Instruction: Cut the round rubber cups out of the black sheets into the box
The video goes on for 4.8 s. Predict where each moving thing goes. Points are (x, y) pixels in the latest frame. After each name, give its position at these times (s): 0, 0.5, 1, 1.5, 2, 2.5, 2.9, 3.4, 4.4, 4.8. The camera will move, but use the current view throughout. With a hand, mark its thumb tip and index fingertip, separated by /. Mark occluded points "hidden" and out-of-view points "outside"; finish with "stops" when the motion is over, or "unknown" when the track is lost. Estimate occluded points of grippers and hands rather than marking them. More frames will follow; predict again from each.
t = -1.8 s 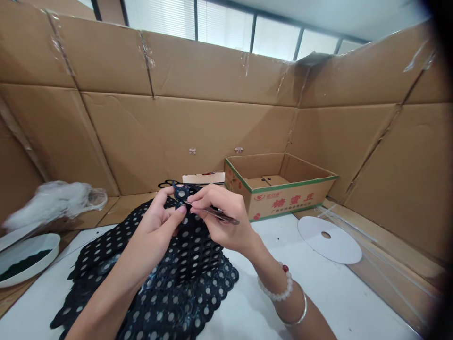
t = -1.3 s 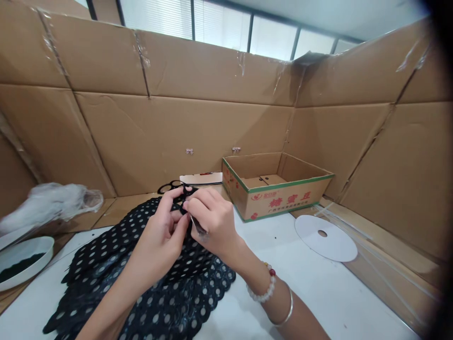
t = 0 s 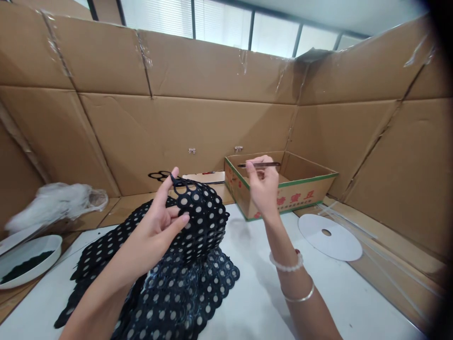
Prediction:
black perforated rubber sheet: (198, 223) (182, 235) (186, 247) (205, 240) (194, 224) (187, 241) (184, 246) (189, 249) (184, 229) (181, 231)
slim metal knife: (260, 165) (210, 229) (201, 241) (247, 179) (263, 164) (214, 225) (205, 237) (213, 231) (212, 198) (215, 210)
left hand: (191, 209)/(174, 174) (182, 207)/(157, 170) unknown
right hand: (248, 164)/(248, 168) (188, 223)/(190, 231) (188, 214)/(189, 228) (235, 177)/(234, 180) (255, 166)/(254, 167) (194, 217)/(188, 224) (192, 216)/(185, 225) (196, 215)/(189, 219) (197, 200)/(194, 198) (198, 205)/(190, 210)

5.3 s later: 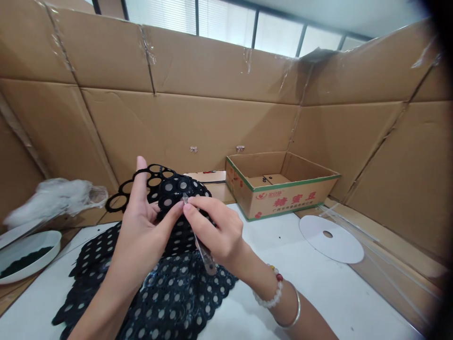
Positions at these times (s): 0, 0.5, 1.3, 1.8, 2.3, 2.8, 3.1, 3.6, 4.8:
black perforated rubber sheet: (180, 231) (189, 237) (190, 255) (175, 250) (183, 231) (185, 240) (194, 231) (205, 235) (207, 250)
slim metal knife: (200, 242) (208, 220) (264, 162) (243, 164) (210, 198) (217, 193) (222, 193) (241, 218) (231, 251)
left hand: (194, 201)/(146, 158) (203, 209)/(159, 163) (190, 239)/(194, 225) (181, 234)/(178, 220) (195, 203)/(174, 195) (190, 214)/(177, 199) (191, 201)/(193, 204) (193, 208)/(191, 193) (202, 224)/(192, 194)
right hand: (191, 216)/(180, 220) (201, 203)/(195, 206) (257, 166)/(255, 167) (235, 169)/(233, 176) (189, 205)/(192, 202) (200, 193)/(201, 195) (204, 190)/(207, 194) (210, 216)/(206, 214) (206, 216)/(202, 224)

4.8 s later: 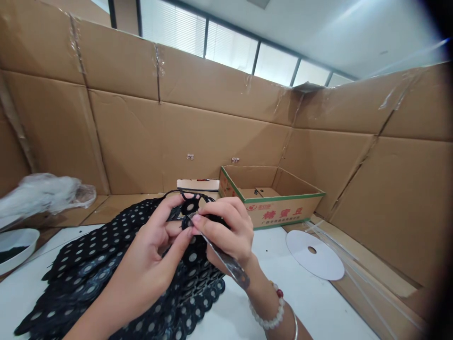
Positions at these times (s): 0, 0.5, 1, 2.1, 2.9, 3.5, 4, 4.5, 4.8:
black perforated rubber sheet: (198, 253) (217, 242) (211, 234) (191, 250) (198, 256) (206, 235) (186, 235) (184, 235) (181, 238)
slim metal knife: (221, 255) (252, 197) (260, 184) (235, 256) (235, 262) (287, 181) (232, 217) (212, 256) (201, 262)
left hand: (196, 228)/(188, 201) (207, 224)/(209, 202) (202, 213)/(204, 199) (194, 219)/(182, 186) (207, 227)/(198, 192) (198, 224)/(196, 197) (194, 210)/(168, 175) (189, 219)/(172, 181) (187, 214)/(173, 182)
right hand: (201, 221)/(196, 229) (241, 192)/(237, 194) (251, 178)/(254, 188) (208, 231)/(202, 244) (214, 229)/(206, 234) (280, 175)/(278, 181) (211, 211)/(206, 209) (193, 240)/(185, 234) (188, 231)/(184, 235)

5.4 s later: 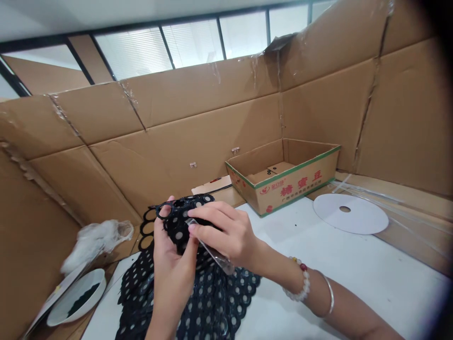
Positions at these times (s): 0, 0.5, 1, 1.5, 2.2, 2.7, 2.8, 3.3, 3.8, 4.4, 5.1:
black perforated rubber sheet: (197, 246) (215, 247) (199, 230) (193, 249) (203, 262) (209, 270) (215, 271) (231, 251) (220, 241) (203, 253) (201, 257)
slim metal knife: (212, 251) (269, 160) (248, 171) (210, 245) (207, 248) (205, 243) (210, 229) (249, 170) (259, 156) (229, 241) (228, 265)
left hand: (196, 225)/(170, 202) (210, 223)/(198, 218) (187, 213)/(182, 198) (184, 222)/(182, 200) (194, 226)/(190, 207) (203, 229)/(198, 210) (210, 232)/(205, 212) (219, 232)/(216, 216) (201, 225)/(208, 217) (197, 224)/(185, 217) (200, 227)/(192, 217)
right hand: (196, 230)/(192, 231) (256, 159)/(252, 164) (233, 172)/(228, 174) (193, 237)/(188, 237) (195, 228)/(195, 239) (199, 229)/(197, 234) (205, 228)/(201, 233) (237, 171)/(239, 177) (250, 160)/(247, 163) (210, 233)/(209, 245) (202, 240)/(205, 249)

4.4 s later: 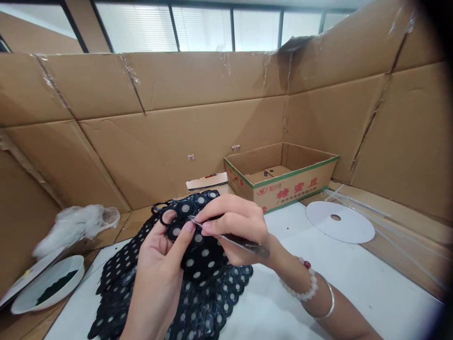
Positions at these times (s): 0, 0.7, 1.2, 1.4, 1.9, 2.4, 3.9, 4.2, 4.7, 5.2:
black perforated rubber sheet: (200, 247) (199, 252) (214, 239) (212, 228) (196, 239) (198, 240) (202, 238) (192, 255) (192, 260) (203, 245)
slim metal knife: (232, 238) (230, 263) (305, 155) (261, 167) (218, 222) (214, 241) (233, 204) (226, 243) (222, 255) (223, 247)
left hand: (198, 216)/(183, 208) (200, 219)/(191, 209) (210, 222)/(208, 215) (194, 208)/(195, 196) (198, 212)/(188, 196) (204, 217)/(195, 191) (189, 218)/(189, 196) (186, 219)/(181, 195) (184, 229)/(184, 197) (204, 225)/(190, 194)
right hand: (212, 227)/(210, 240) (203, 233)/(205, 244) (286, 151)/(282, 151) (262, 168)/(260, 169) (200, 221)/(198, 226) (204, 217)/(202, 230) (211, 208)/(207, 204) (203, 240)/(198, 246) (204, 244)/(193, 253) (204, 226)/(198, 234)

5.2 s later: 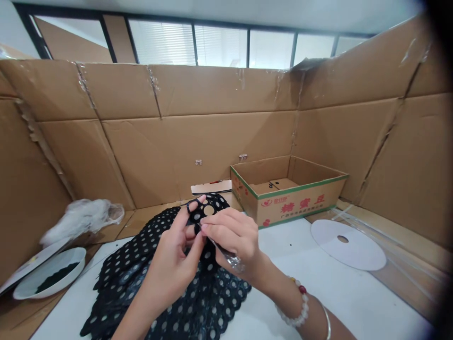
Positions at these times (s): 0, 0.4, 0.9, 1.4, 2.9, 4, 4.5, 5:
black perforated rubber sheet: (207, 250) (208, 248) (223, 238) (202, 230) (207, 228) (212, 232) (193, 242) (194, 237)
slim metal knife: (226, 254) (211, 223) (248, 189) (277, 175) (227, 288) (275, 169) (224, 249) (217, 259)
left hand: (209, 230)/(198, 198) (218, 223)/(203, 197) (218, 229)/(209, 206) (191, 212)/(179, 189) (205, 242)/(194, 210) (206, 221)/(194, 195) (193, 215)/(169, 184) (197, 222)/(176, 184)
right hand: (210, 231)/(204, 239) (211, 216)/(202, 222) (240, 188)/(242, 191) (264, 170)/(264, 175) (207, 254)/(205, 267) (273, 167)/(273, 171) (202, 237)/(206, 248) (204, 235)/(203, 246)

